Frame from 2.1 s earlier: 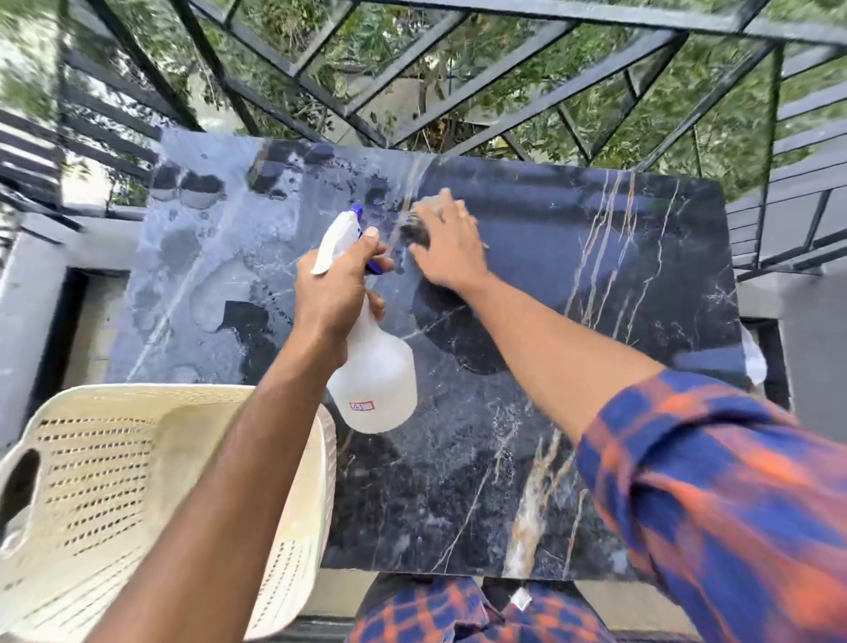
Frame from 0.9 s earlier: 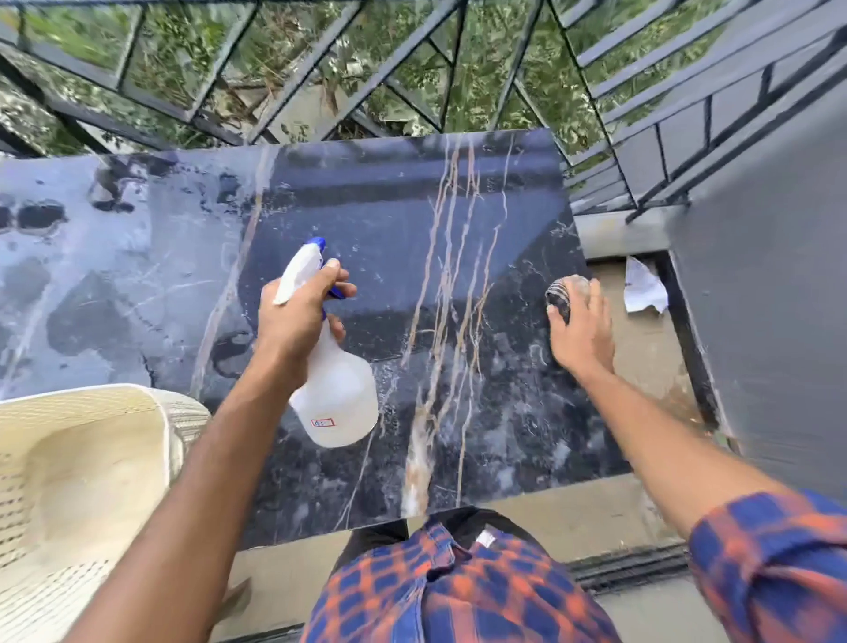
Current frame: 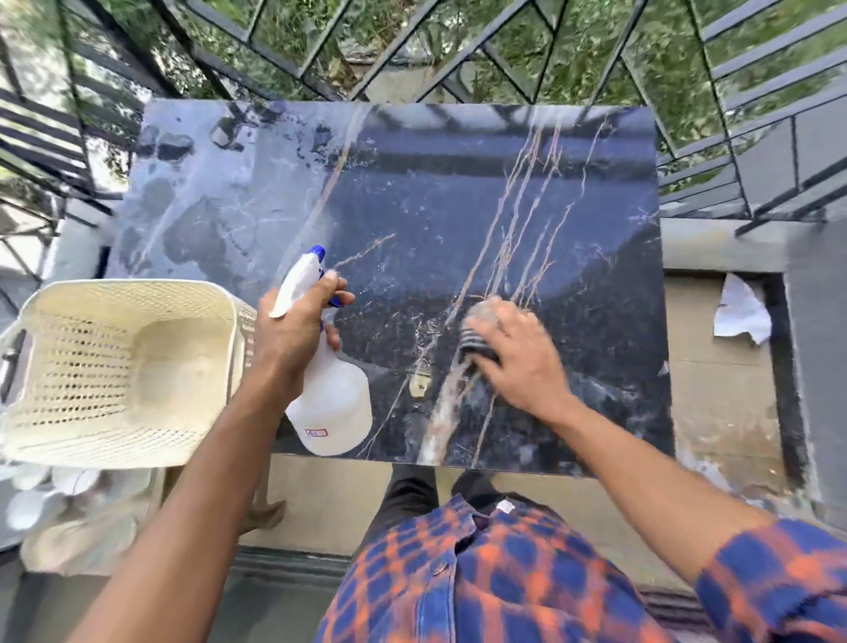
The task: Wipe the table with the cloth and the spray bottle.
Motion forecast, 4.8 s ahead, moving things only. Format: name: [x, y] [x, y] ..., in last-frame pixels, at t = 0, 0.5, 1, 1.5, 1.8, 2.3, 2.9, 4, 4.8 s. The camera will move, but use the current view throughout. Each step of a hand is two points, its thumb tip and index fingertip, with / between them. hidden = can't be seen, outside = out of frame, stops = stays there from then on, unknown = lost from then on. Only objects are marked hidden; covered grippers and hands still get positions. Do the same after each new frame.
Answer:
white spray bottle with blue nozzle: [323, 371] [422, 376] [334, 409] [308, 434] [307, 430] [293, 435] [318, 430] [373, 305] [370, 194]
dark striped cloth: [482, 331] [637, 380] [402, 353] [617, 398] [625, 441] [384, 418] [547, 426] [647, 345] [493, 99]
left hand: [332, 271]/[342, 284] [446, 284]/[454, 297] [359, 315]/[370, 325] [342, 340]/[354, 352] [346, 341]/[356, 355] [328, 343]/[339, 355] [354, 339]/[364, 350] [400, 207]/[408, 225] [374, 107]/[380, 120]
right hand: [478, 359]/[474, 323] [614, 396]/[640, 373] [379, 382]/[395, 346] [595, 417]/[617, 390] [593, 441]/[628, 431] [363, 453]/[372, 414] [518, 439]/[549, 417] [625, 354]/[651, 333] [477, 115]/[486, 101]

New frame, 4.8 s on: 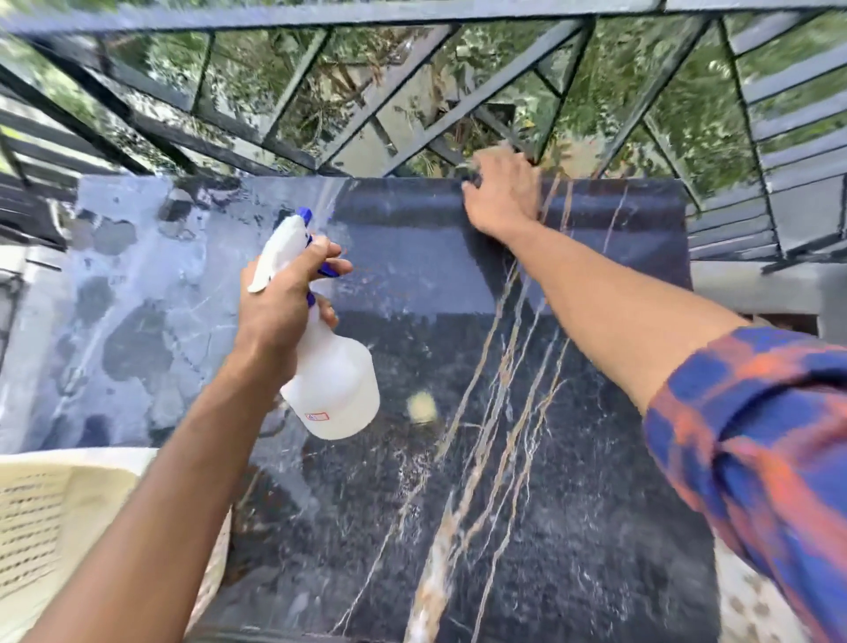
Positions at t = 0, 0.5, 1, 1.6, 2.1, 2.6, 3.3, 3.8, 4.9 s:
white spray bottle with blue nozzle: [324, 349] [182, 329] [111, 342] [100, 333] [91, 331] [68, 367] [36, 398] [73, 555] outside
dark striped cloth: [486, 170] [305, 198] [291, 185] [290, 187] [270, 182] [332, 218] [304, 340] hidden [311, 621]
left hand: [326, 239]/[336, 251] [183, 216]/[206, 233] [110, 228]/[132, 245] [103, 222]/[119, 237] [92, 218]/[108, 234] [64, 242]/[84, 258] outside outside/[44, 384] outside
right hand: [466, 190]/[478, 169] [306, 223]/[305, 179] [287, 207]/[303, 173] [285, 202]/[300, 177] [266, 200]/[281, 170] [331, 233]/[351, 211] [294, 360]/[309, 318] [307, 461]/[317, 408] outside/[291, 597]

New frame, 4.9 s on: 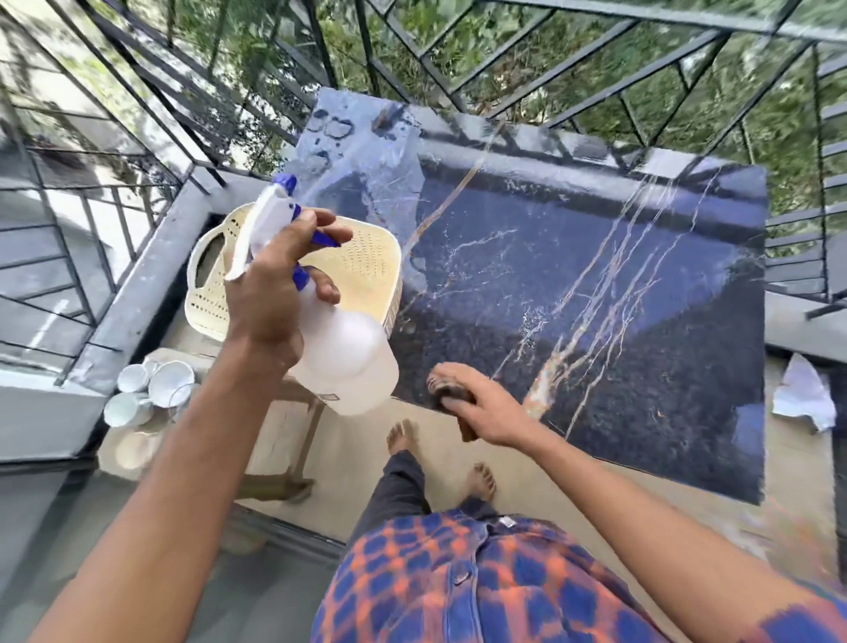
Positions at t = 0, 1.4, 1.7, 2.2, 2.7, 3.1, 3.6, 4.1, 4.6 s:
white spray bottle with blue nozzle: [328, 331] [250, 270] [241, 272] [262, 267] [467, 265] [673, 362] [682, 377] [689, 379] [772, 355]
dark striped cloth: [451, 391] [319, 308] [320, 311] [328, 305] [548, 316] [766, 414] [783, 427] [709, 401] [760, 403]
cream perforated plastic basket: [302, 281] [302, 281] [302, 281] [317, 280] [531, 285] [705, 379] [680, 387] stops
left hand: [308, 219]/[331, 224] [247, 278]/[256, 218] [205, 253]/[199, 213] [217, 277]/[229, 271] [417, 270]/[423, 271] [625, 373]/[616, 368] [654, 379]/[655, 299] [723, 378]/[698, 334] [809, 301]/[779, 287]
right hand: [446, 402]/[436, 375] [329, 268]/[349, 264] [368, 258]/[396, 236] [393, 301]/[399, 298] [632, 316]/[632, 314] [834, 420]/[830, 412] outside [689, 421]/[706, 384] [738, 393]/[734, 388]

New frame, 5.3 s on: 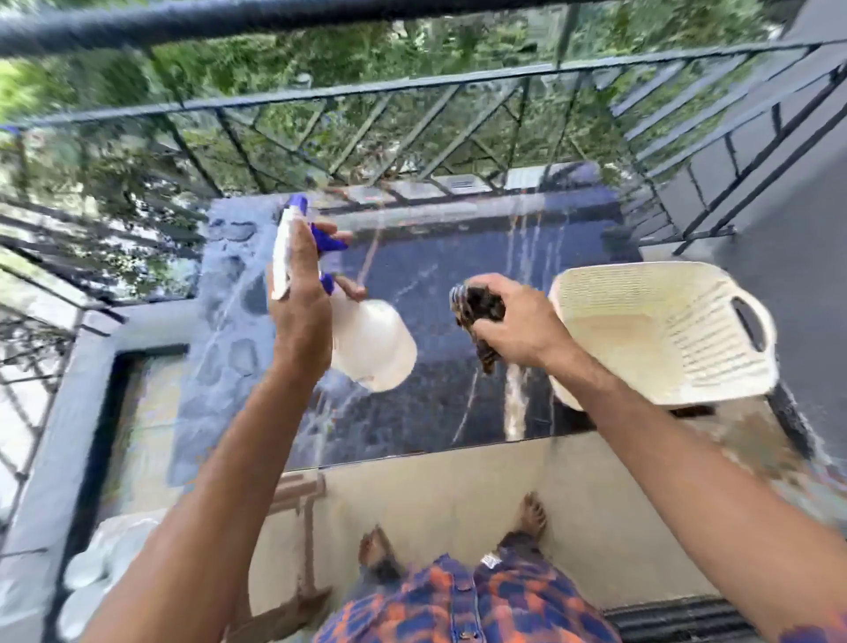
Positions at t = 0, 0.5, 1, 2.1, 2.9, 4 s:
white spray bottle with blue nozzle: [349, 322] [103, 506] [88, 533] [62, 556] [86, 506] [124, 440]
dark striped cloth: [476, 316] [367, 396] [187, 453] [157, 473] [197, 446] [222, 377]
left hand: [297, 222]/[332, 210] [87, 418]/[107, 412] [54, 453]/[94, 455] [31, 480]/[71, 482] [58, 428]/[96, 436] [109, 359]/[144, 374]
right hand: [480, 325]/[466, 290] [344, 423]/[357, 400] [203, 484]/[187, 469] [196, 488]/[169, 485] [211, 472]/[210, 461] [235, 408]/[218, 386]

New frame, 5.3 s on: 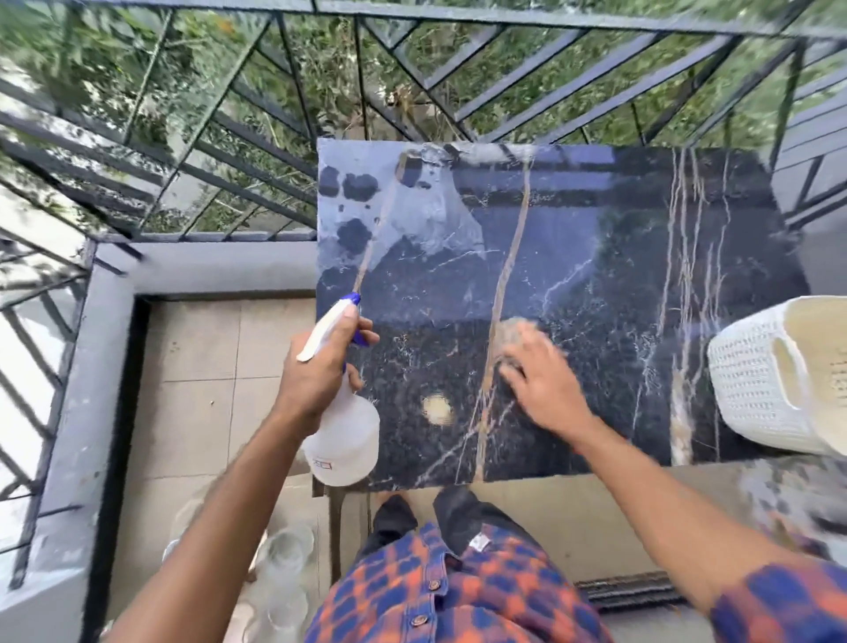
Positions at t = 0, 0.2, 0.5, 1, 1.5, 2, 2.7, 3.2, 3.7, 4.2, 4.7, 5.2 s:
white spray bottle with blue nozzle: [341, 408] [344, 402] [358, 394] [364, 384] [359, 357] [359, 350] [315, 330] [310, 297] [294, 265] [273, 251] [274, 241] [263, 232]
dark striped cloth: [515, 341] [507, 279] [492, 388] [433, 348] [493, 234] [504, 230] [462, 193] [351, 224] [323, 212] [406, 141] [355, 137] [304, 138]
left hand: [351, 306]/[370, 329] [357, 303]/[375, 325] [379, 296]/[395, 321] [373, 284]/[391, 306] [332, 257]/[354, 274] [332, 255]/[353, 272] [292, 237]/[317, 253] [291, 204]/[313, 225] [271, 177]/[294, 196] [251, 165]/[277, 183] [252, 156]/[276, 173] [241, 145]/[266, 165]
right hand: [504, 367]/[502, 358] [492, 292]/[488, 290] [483, 425]/[478, 402] [413, 388]/[414, 360] [472, 253]/[477, 242] [491, 247]/[493, 236] [453, 209]/[452, 200] [358, 246]/[346, 234] [332, 241]/[317, 223] [396, 156]/[400, 134] [356, 146]/[351, 122] [309, 154]/[299, 138]

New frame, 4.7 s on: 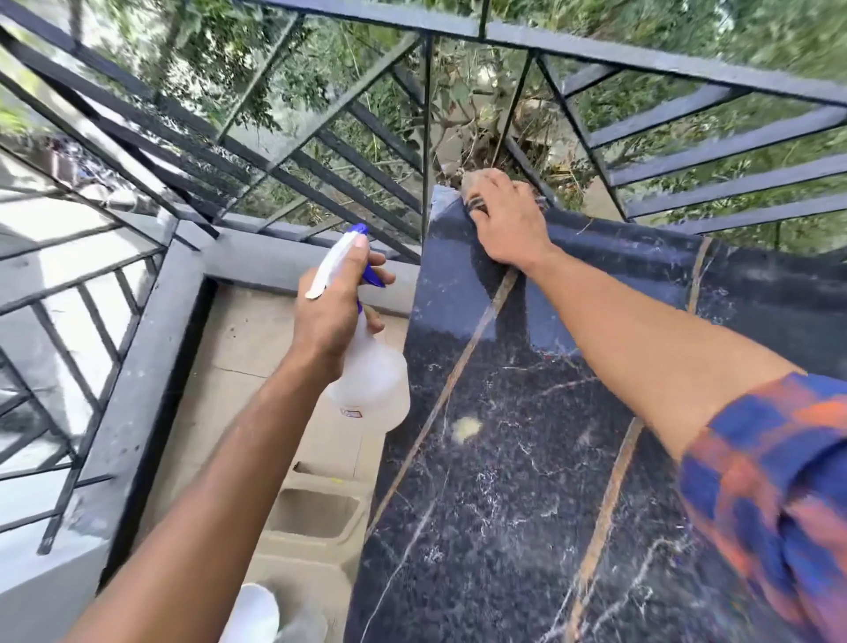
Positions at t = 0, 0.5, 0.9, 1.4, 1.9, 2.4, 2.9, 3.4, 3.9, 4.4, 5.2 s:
white spray bottle with blue nozzle: [363, 351] [351, 330] [357, 331] [364, 326] [362, 327] [340, 349] [310, 487] outside outside outside [646, 540]
dark striped cloth: [482, 194] [418, 183] [462, 221] [439, 190] [445, 192] [450, 201] [419, 339] outside outside [586, 630] [762, 530]
left hand: [359, 238]/[384, 260] [348, 217]/[372, 242] [357, 217]/[381, 243] [365, 210]/[387, 236] [366, 210]/[389, 240] [345, 231]/[370, 259] [314, 358]/[340, 377] outside outside outside [725, 430]/[713, 462]
right hand: [480, 207]/[481, 173] [420, 205]/[412, 181] [465, 247]/[462, 212] [446, 210]/[434, 194] [451, 205]/[441, 188] [452, 222]/[444, 201] [412, 375]/[406, 334] outside outside outside/[567, 633] [725, 550]/[735, 518]

